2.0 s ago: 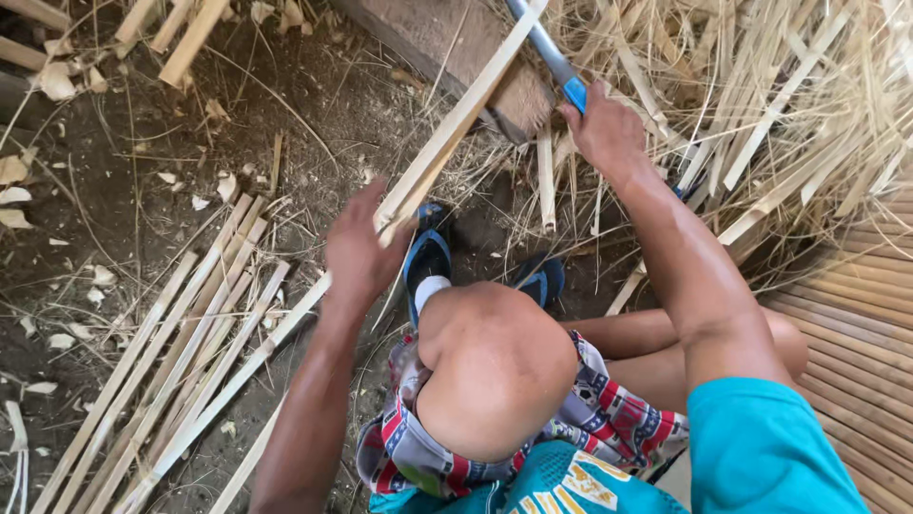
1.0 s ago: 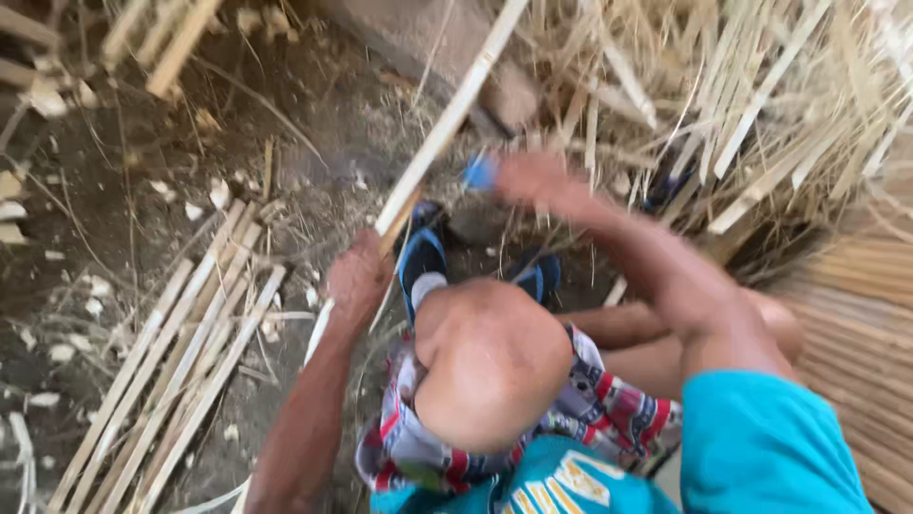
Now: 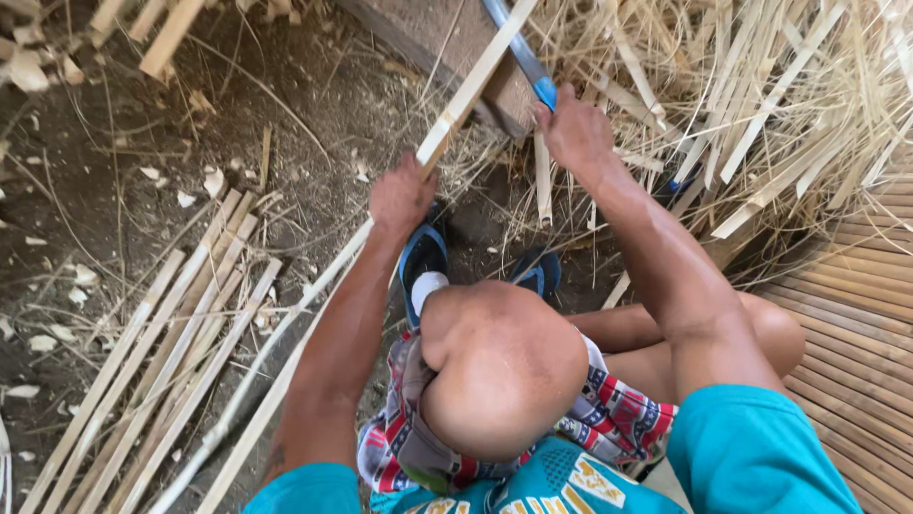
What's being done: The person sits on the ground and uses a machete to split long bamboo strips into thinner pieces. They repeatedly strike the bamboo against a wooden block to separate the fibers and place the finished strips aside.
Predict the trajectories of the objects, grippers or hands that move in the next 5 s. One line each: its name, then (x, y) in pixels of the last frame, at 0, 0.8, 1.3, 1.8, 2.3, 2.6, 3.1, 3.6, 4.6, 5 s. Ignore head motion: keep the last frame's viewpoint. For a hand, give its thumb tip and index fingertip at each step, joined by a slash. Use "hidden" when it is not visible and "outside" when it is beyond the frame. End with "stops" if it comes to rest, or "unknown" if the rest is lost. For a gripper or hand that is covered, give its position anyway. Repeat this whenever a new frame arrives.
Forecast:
machete with blue handle: (516, 46) (532, 48) (534, 51) (422, 140) (467, 71) (502, 53) (527, 51) (535, 30) (419, 150) (587, 15)
long bamboo slat: (407, 193) (397, 219) (399, 211) (408, 195) (408, 207) (397, 229) (406, 210) (397, 225) (407, 218) (391, 230)
left hand: (439, 176)/(411, 163) (423, 173)/(405, 161) (428, 170)/(413, 167) (412, 197)/(407, 218) (404, 221)/(402, 237) (398, 240)/(396, 251) (410, 219)/(394, 200) (401, 243)/(399, 239) (421, 216)/(419, 217) (386, 271)/(386, 267)
right hand: (533, 111)/(556, 111) (560, 108)/(583, 112) (552, 105)/(573, 115) (503, 164)/(533, 157) (539, 125)/(552, 123) (519, 131)/(550, 126) (559, 110)/(582, 123) (547, 123)/(573, 119) (519, 150)/(538, 133) (575, 103)/(595, 103)

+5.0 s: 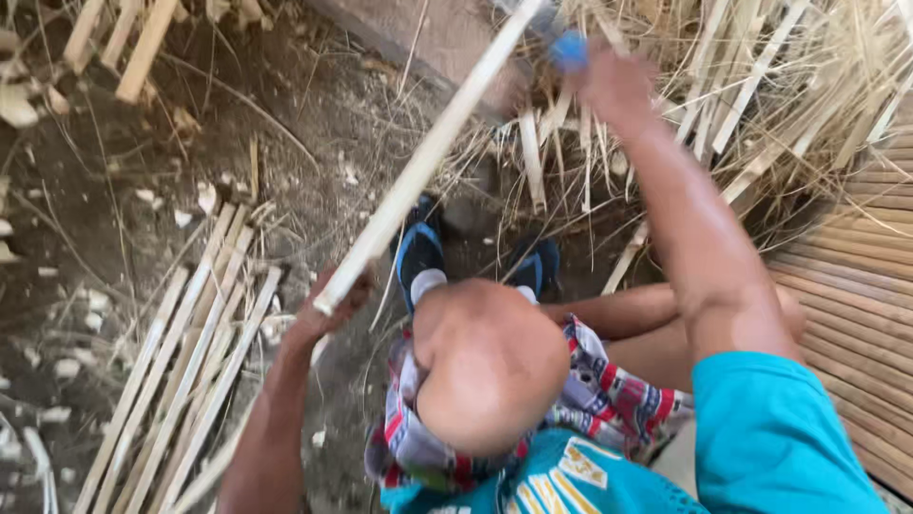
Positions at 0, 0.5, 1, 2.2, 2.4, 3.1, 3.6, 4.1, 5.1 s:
machete with blue handle: (539, 17) outside (450, 47) (477, 58) (479, 58) (457, 75) (375, 160) (553, 13) (567, 89)
long bamboo slat: (374, 246) (388, 249) (353, 251) (336, 275) (363, 234) (378, 229) (380, 239) (348, 267) (273, 299)
left hand: (372, 287)/(372, 282) (366, 310)/(371, 296) (331, 327)/(329, 313) (339, 302)/(336, 302) (386, 222)/(363, 197) (370, 243)/(366, 262) (364, 258)/(362, 273) (336, 277)/(329, 292) (427, 157)/(418, 151)
right hand: (538, 104)/(559, 102) (578, 76)/(597, 71) (508, 107)/(536, 96) (506, 104)/(533, 106) (510, 106)/(534, 106) (504, 135)/(523, 129) (492, 162)/(516, 155) (564, 68)/(568, 82) (561, 171)/(540, 190)

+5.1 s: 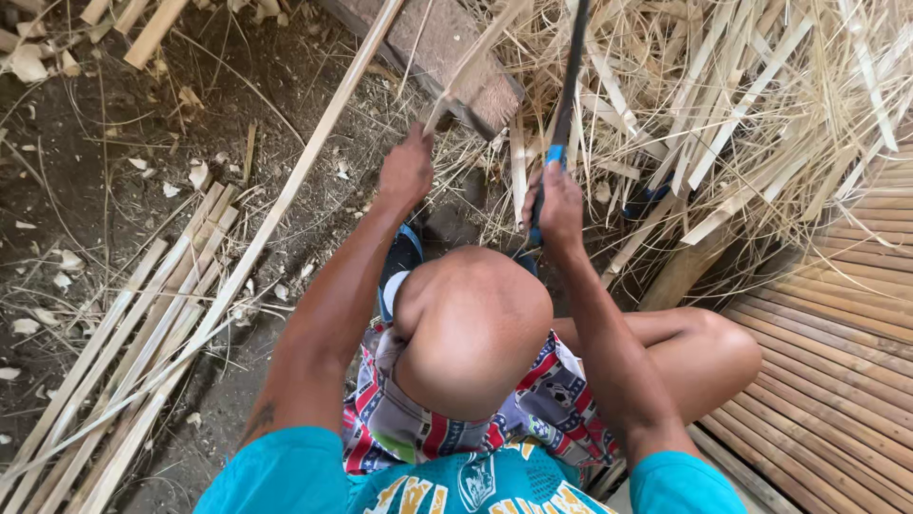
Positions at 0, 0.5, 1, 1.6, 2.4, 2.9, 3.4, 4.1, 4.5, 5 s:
machete with blue handle: (569, 86) (484, 91) (516, 116) (587, 56) (495, 88) (544, 81) (539, 80) (513, 109) (539, 89) (581, 58)
thin flexible bamboo strip: (321, 250) (281, 316) (294, 235) (265, 231) (241, 273) (258, 197) (317, 202) (336, 149) (332, 69) (297, 129)
left hand: (427, 144)/(419, 139) (430, 147)/(426, 138) (523, 9)/(520, 28) (348, 158)/(347, 145) (383, 183)/(379, 184) (396, 77)/(380, 31) (395, 118)/(383, 125) (496, 44)/(489, 49) (339, 91)/(318, 58) (347, 55)/(351, 60)
right hand: (557, 166)/(535, 183) (509, 179)/(513, 185) (525, 182)/(516, 201) (580, 119)/(553, 134) (520, 177)/(517, 195) (544, 162)/(527, 183) (531, 167)/(518, 179) (525, 178)/(514, 202) (542, 164)/(525, 186) (562, 137)/(556, 143)

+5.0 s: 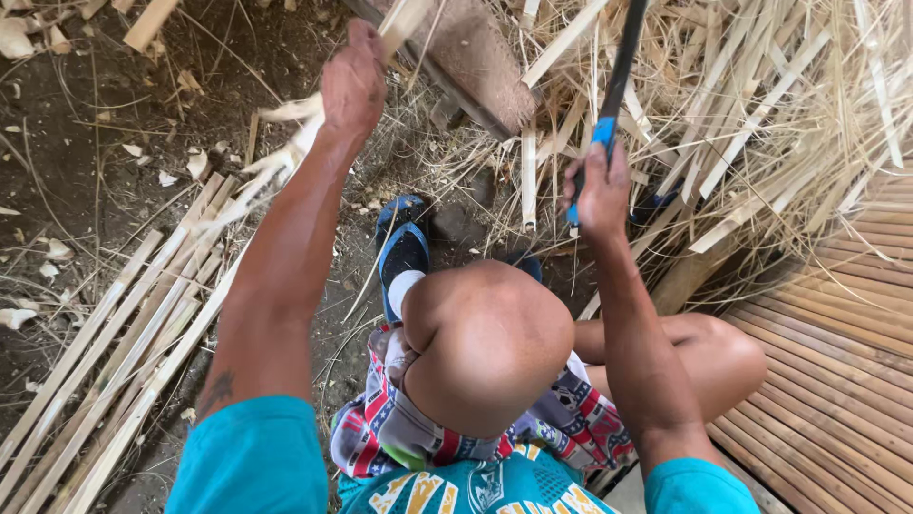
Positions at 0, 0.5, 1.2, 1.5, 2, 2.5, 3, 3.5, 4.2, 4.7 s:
machete with blue handle: (622, 64) (512, 86) (532, 136) (554, 119) (513, 61) (611, 26) (501, 52) (532, 49) (521, 55) (491, 62)
long bamboo slat: (235, 268) (235, 268) (235, 268) (235, 268) (327, 184) (384, 157) (334, 205) (359, 196) (356, 159) (345, 194)
thin flexible bamboo strip: (317, 117) (402, 163) hidden hidden hidden hidden hidden hidden hidden hidden
left hand: (373, 43)/(377, 47) (436, 122)/(438, 115) (657, 33)/(720, 26) (446, 119)/(445, 97) (307, 215)/(297, 201) outside (327, 208)/(318, 214) (373, 120)/(358, 90) (399, 120)/(373, 80) (412, 96)/(409, 71)
right hand: (595, 144)/(587, 149) (529, 181)/(534, 175) (527, 195)/(527, 201) (543, 165)/(543, 160) (509, 160)/(513, 149) (550, 128)/(558, 120) (496, 166)/(508, 167) (514, 165)/(524, 161) (509, 168)/(521, 168) (494, 171)/(508, 167)

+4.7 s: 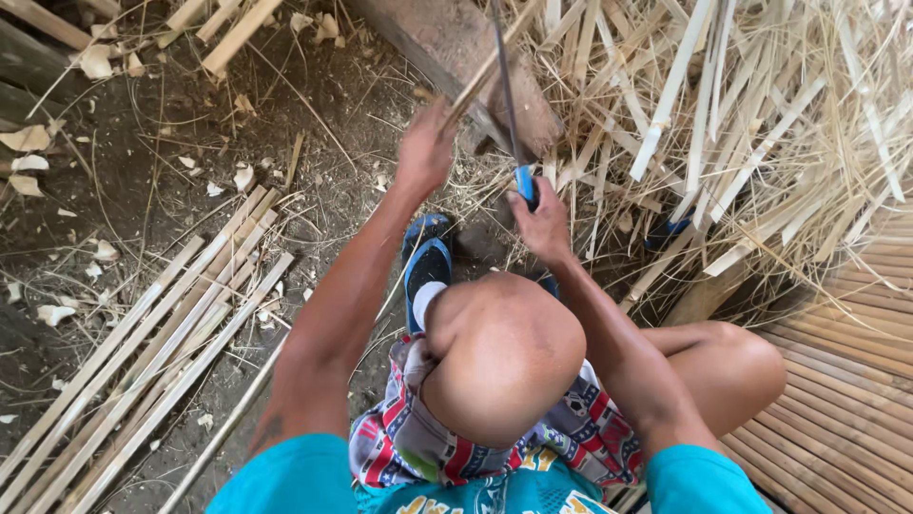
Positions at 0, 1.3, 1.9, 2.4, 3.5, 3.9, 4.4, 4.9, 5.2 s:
machete with blue handle: (509, 100) (394, 225) (500, 96) (412, 220) (431, 133) (440, 141) (419, 162) (522, 81) (514, 96)
long bamboo slat: (385, 207) (342, 224) (342, 238) (352, 219) (354, 217) (344, 229) (337, 209) (326, 226) (340, 206)
left hand: (437, 129)/(435, 107) (371, 245)/(369, 251) (361, 268)/(356, 264) (375, 243)/(368, 242) (366, 239)/(353, 246) (360, 248)/(348, 253) (378, 218)/(378, 232) (353, 247)/(346, 255) (428, 154)/(417, 154)
right hand: (511, 196)/(523, 193) (482, 235)/(502, 229) (538, 155)/(559, 164) (498, 225)/(520, 216) (480, 204)/(505, 203) (510, 186)/(533, 182) (500, 200)/(519, 196) (550, 127)/(577, 132) (537, 143)/(555, 154)

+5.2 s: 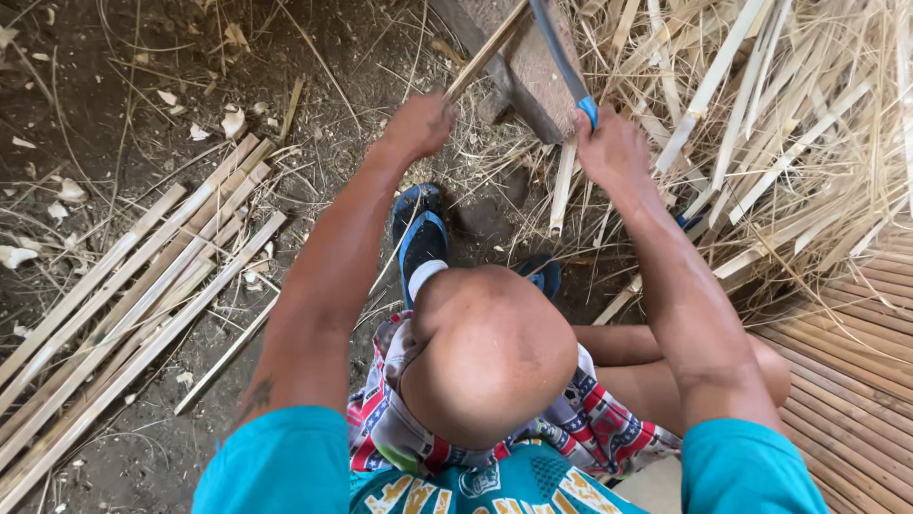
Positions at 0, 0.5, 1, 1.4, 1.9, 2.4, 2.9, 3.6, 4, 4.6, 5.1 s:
machete with blue handle: (561, 57) (554, 51) (587, 56) (426, 150) (557, 67) (557, 71) (443, 129) (440, 126) (534, 73) (434, 170) (425, 192)
long bamboo slat: (392, 164) (359, 208) (326, 211) (343, 227) (346, 232) (348, 235) (359, 228) (382, 201) (383, 197) (380, 222) (370, 212)
left hand: (455, 109)/(442, 108) (404, 175)/(399, 153) (352, 206)/(346, 203) (380, 188)/(362, 191) (385, 207)/(368, 207) (383, 218)/(371, 226) (382, 206)/(377, 204) (433, 150)/(419, 142) (435, 144)/(427, 109) (382, 214)/(377, 205) (385, 202)/(382, 215)
right hand: (576, 115)/(592, 129) (582, 116)/(601, 121) (600, 123)/(608, 135) (505, 206)/(532, 199) (586, 138)/(602, 146) (570, 138)/(588, 145) (514, 194)/(537, 187) (531, 162)/(556, 159) (559, 134)/(582, 133) (536, 180)/(559, 177) (512, 211)/(538, 200)

